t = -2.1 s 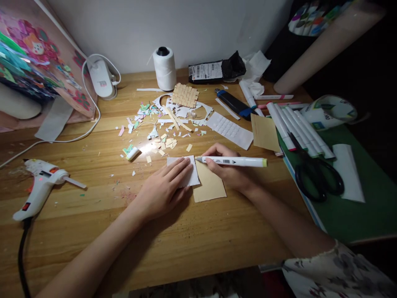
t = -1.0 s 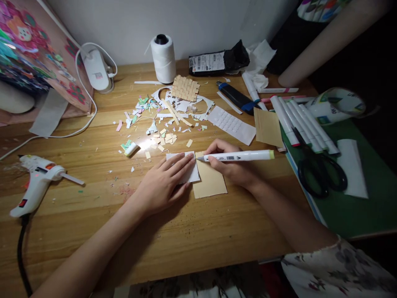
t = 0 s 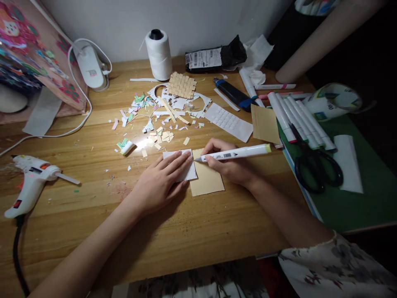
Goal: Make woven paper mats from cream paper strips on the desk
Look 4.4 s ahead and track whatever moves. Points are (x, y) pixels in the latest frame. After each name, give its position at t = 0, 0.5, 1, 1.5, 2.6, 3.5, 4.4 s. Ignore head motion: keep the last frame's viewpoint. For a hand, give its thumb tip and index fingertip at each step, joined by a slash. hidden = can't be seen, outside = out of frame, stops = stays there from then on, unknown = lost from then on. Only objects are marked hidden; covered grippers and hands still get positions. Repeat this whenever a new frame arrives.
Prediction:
white marker with yellow-green end: (234, 154) (234, 156) (232, 158) (240, 145) (241, 174) (242, 179) (243, 179)
small white card: (181, 166) (180, 166) (180, 166) (178, 164) (183, 189) stops
right hand: (205, 160)/(207, 160) (205, 166)/(207, 167) (205, 171)/(208, 172) (213, 154)/(213, 160) (210, 175)/(212, 176) (210, 181)/(213, 182) (213, 186)/(213, 186)

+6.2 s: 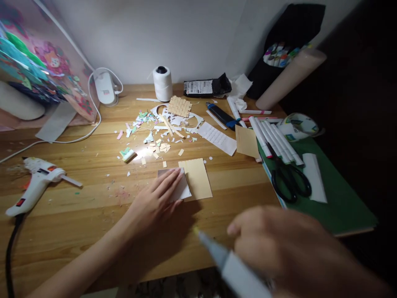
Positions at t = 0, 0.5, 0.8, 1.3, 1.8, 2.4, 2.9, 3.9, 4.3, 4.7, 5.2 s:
white marker with yellow-green end: (243, 276) (223, 160) (222, 161) (222, 166) (219, 169) (219, 169) (221, 169) (223, 166) (226, 164) (227, 164) (223, 166)
small white card: (174, 185) (176, 171) (177, 174) stops
left hand: (177, 197)/(185, 173) (181, 185)/(188, 164) (182, 187)/(190, 169) (182, 189)/(190, 170) stops
right hand: (235, 226)/(244, 244) (202, 154)/(201, 155) (201, 155)/(200, 156) (198, 160)/(200, 159) (195, 164)/(197, 164) (195, 164)/(197, 164) (195, 165)/(199, 165) (196, 165)/(202, 167) (199, 161)/(204, 165) stops

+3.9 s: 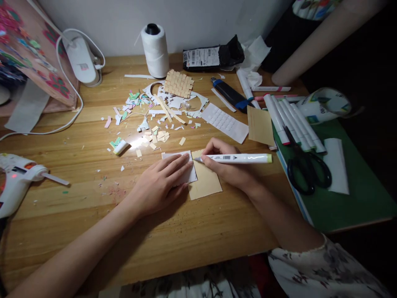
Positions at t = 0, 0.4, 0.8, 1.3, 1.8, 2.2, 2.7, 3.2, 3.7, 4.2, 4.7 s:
white marker with yellow-green end: (233, 158) (238, 156) (239, 156) (235, 159) (233, 160) (235, 160) (237, 160) (236, 161) (237, 160) (237, 160) (239, 151)
right hand: (201, 157)/(208, 159) (204, 152)/(210, 157) (205, 151)/(210, 157) (202, 152)/(207, 155) (201, 154)/(206, 157) (202, 158)/(209, 161) (202, 161)/(210, 164) (202, 162)/(208, 163) (202, 165)/(210, 166) (203, 167)/(211, 169) (207, 156)/(214, 162)

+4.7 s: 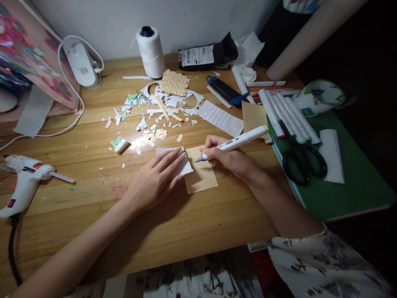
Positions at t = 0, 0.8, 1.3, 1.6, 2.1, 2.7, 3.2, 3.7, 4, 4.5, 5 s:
white marker with yellow-green end: (233, 144) (231, 148) (225, 150) (223, 152) (225, 151) (222, 154) (217, 160) (217, 158) (221, 152) (239, 138) (231, 143)
small white card: (174, 163) (179, 185) (179, 185) (179, 184) (179, 185) (179, 185) (179, 185) (179, 184) (178, 185) (179, 171) (177, 162)
left hand: (181, 178)/(189, 158) (185, 201)/(193, 180) (186, 201)/(193, 179) (186, 201)/(192, 179) (187, 201)/(192, 179) (187, 201)/(193, 179) (185, 200)/(192, 180) (185, 201)/(193, 179) (184, 201)/(192, 179) (184, 186)/(193, 163) (182, 176)/(190, 155)
right hand: (203, 151)/(209, 156) (202, 155)/(209, 158) (195, 155)/(209, 162) (194, 158)/(209, 164) (196, 156)/(209, 163) (196, 162)/(209, 167) (195, 176)/(207, 178) (194, 171)/(206, 174) (195, 156)/(208, 162) (209, 133)/(214, 143) (202, 136)/(208, 145)

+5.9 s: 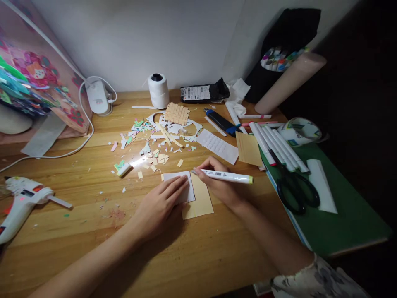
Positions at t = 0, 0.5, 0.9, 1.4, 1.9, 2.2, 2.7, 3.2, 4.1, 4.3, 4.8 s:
white marker with yellow-green end: (224, 176) (223, 177) (223, 177) (225, 175) (225, 175) (225, 175) (224, 177) (227, 171) (231, 171) (230, 172) (228, 177)
small white card: (179, 187) (179, 187) (179, 187) (179, 187) (179, 188) (179, 187) (179, 187) (179, 187) (183, 210) (182, 207) (183, 206)
left hand: (184, 202)/(190, 183) (184, 202)/(192, 179) (183, 201)/(192, 179) (180, 203)/(191, 182) (181, 202)/(193, 183) (182, 202)/(194, 183) (182, 202)/(194, 183) (181, 201)/(194, 181) (188, 226)/(194, 199) (187, 223)/(194, 199) (191, 223)/(197, 199)
right hand: (196, 170)/(202, 173) (196, 170)/(202, 174) (197, 170)/(203, 175) (197, 172)/(207, 178) (198, 173)/(207, 180) (198, 176)/(208, 183) (197, 182)/(209, 187) (202, 173)/(212, 182) (206, 175)/(215, 183) (205, 176)/(215, 184) (203, 181)/(213, 188)

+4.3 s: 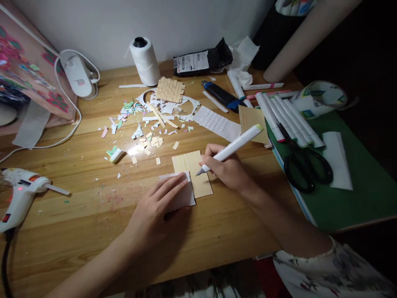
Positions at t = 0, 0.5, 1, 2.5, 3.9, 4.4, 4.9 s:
white marker with yellow-green end: (229, 151) (226, 156) (222, 159) (216, 166) (236, 147) (231, 148) (232, 151)
small white card: (177, 190) (179, 189) (180, 190) (180, 190) (174, 185) (176, 172) (175, 171)
left hand: (184, 205)/(190, 182) (188, 205)/(193, 181) (189, 206)/(194, 184) (189, 206)/(194, 185) (182, 200)/(188, 178) (187, 187)/(191, 165) (188, 187)/(192, 164)
right hand: (201, 157)/(212, 165) (199, 163)/(210, 169) (196, 168)/(207, 174) (194, 183)/(206, 186) (201, 148)/(210, 159) (202, 146)/(210, 157) (199, 147)/(206, 155)

